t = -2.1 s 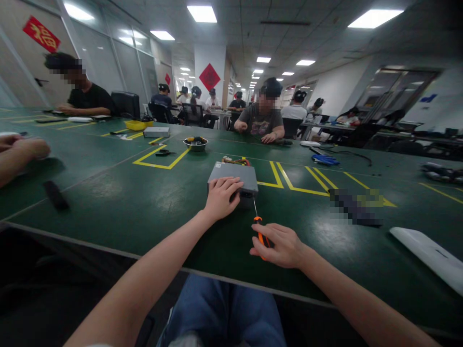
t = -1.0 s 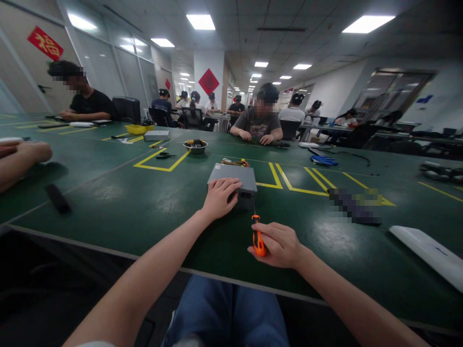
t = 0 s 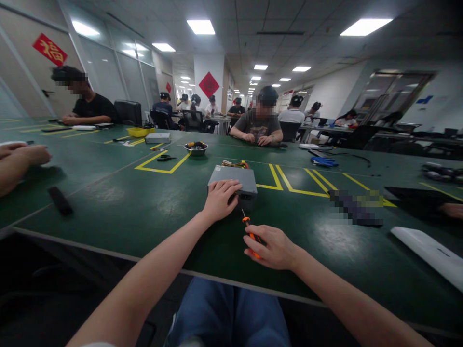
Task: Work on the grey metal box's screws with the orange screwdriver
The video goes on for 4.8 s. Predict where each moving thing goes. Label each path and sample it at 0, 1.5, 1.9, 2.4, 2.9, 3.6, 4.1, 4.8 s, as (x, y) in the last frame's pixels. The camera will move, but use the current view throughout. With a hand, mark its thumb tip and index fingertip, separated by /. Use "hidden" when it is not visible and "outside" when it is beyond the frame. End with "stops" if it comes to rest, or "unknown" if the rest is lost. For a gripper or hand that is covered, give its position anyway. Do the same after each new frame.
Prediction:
orange and black screwdriver: (250, 230) (246, 228) (242, 227) (242, 226) (240, 227) (246, 227) (250, 226) (263, 226)
right hand: (249, 250)/(246, 241) (239, 256)/(245, 241) (239, 258)/(235, 239) (240, 257)/(234, 238) (238, 255)/(234, 239) (242, 247)/(244, 239) (245, 245)/(247, 236) (260, 238)/(257, 231)

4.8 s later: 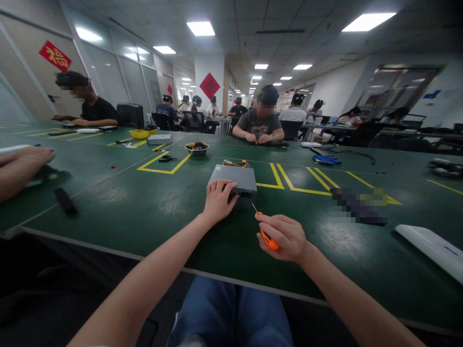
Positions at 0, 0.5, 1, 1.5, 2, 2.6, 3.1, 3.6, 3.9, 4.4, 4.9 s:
orange and black screwdriver: (263, 224) (263, 220) (257, 220) (253, 223) stops
right hand: (259, 235)/(256, 229) (261, 231)/(256, 225) (257, 242)/(252, 225) (249, 251)/(245, 235) (249, 250)/(247, 236) (246, 252)/(242, 237) (248, 246)/(241, 238) (246, 240)/(244, 239) (247, 243)/(238, 240) (246, 246)/(241, 237) (245, 244)/(248, 238)

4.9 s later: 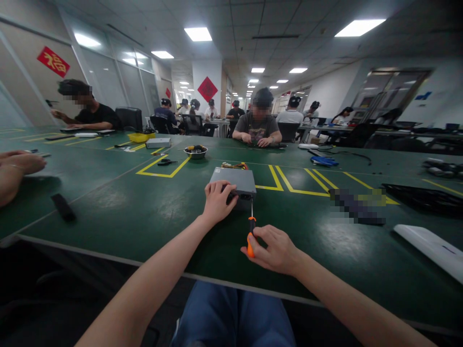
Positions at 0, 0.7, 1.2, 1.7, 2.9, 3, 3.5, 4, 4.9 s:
orange and black screwdriver: (252, 227) (261, 225) (260, 224) (261, 224) (249, 224) (248, 225) (249, 225) (243, 225) (243, 223)
right hand: (246, 248)/(249, 242) (264, 236)/(263, 230) (258, 236)/(259, 230) (257, 234)/(262, 232) (247, 234)/(247, 228) (247, 234)/(247, 228) (248, 235)/(247, 229) (240, 241)/(236, 229) (240, 245)/(239, 227)

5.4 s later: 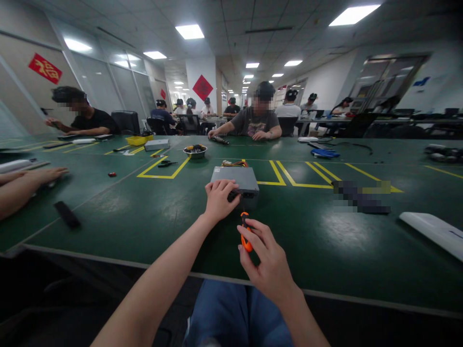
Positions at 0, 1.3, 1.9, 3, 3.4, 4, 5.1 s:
orange and black screwdriver: (245, 223) (243, 222) (246, 221) (242, 222) (241, 228) (266, 220) (267, 219)
right hand: (245, 246)/(239, 229) (241, 248)/(241, 231) (245, 247)/(243, 234) (246, 245)/(235, 229) (243, 241)/(244, 230) (262, 236)/(270, 224) (267, 236)/(265, 223)

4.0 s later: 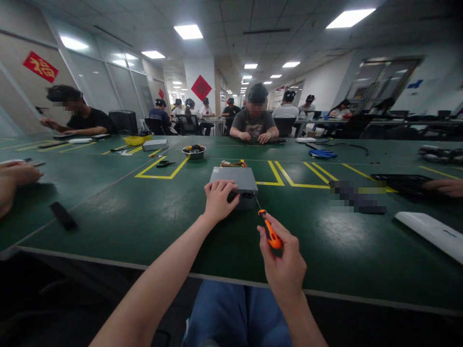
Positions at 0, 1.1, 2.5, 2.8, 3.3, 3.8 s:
right hand: (262, 236)/(270, 224) (267, 236)/(264, 223) (269, 237)/(271, 224) (267, 236)/(274, 226) (269, 236)/(272, 224) (266, 230)/(276, 233)

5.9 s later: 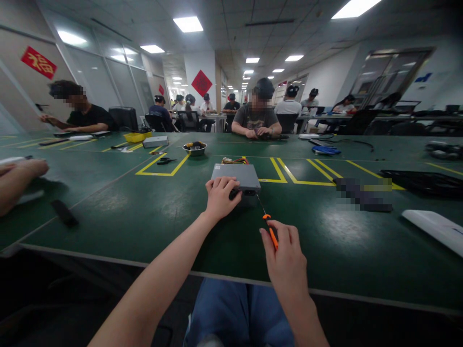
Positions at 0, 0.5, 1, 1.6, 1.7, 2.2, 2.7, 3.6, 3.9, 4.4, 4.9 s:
orange and black screwdriver: (269, 225) (270, 224) (271, 227) (258, 222) (258, 223) (254, 221) (248, 221) stops
right hand: (269, 231)/(269, 224) (270, 229)/(272, 230) (270, 231)/(272, 235) (258, 226)/(260, 230) (258, 227)/(260, 230) (255, 230)/(254, 224) (244, 240)/(243, 218) (245, 259)/(242, 241) (253, 254)/(243, 238) (251, 256)/(242, 239) (250, 258)/(241, 240)

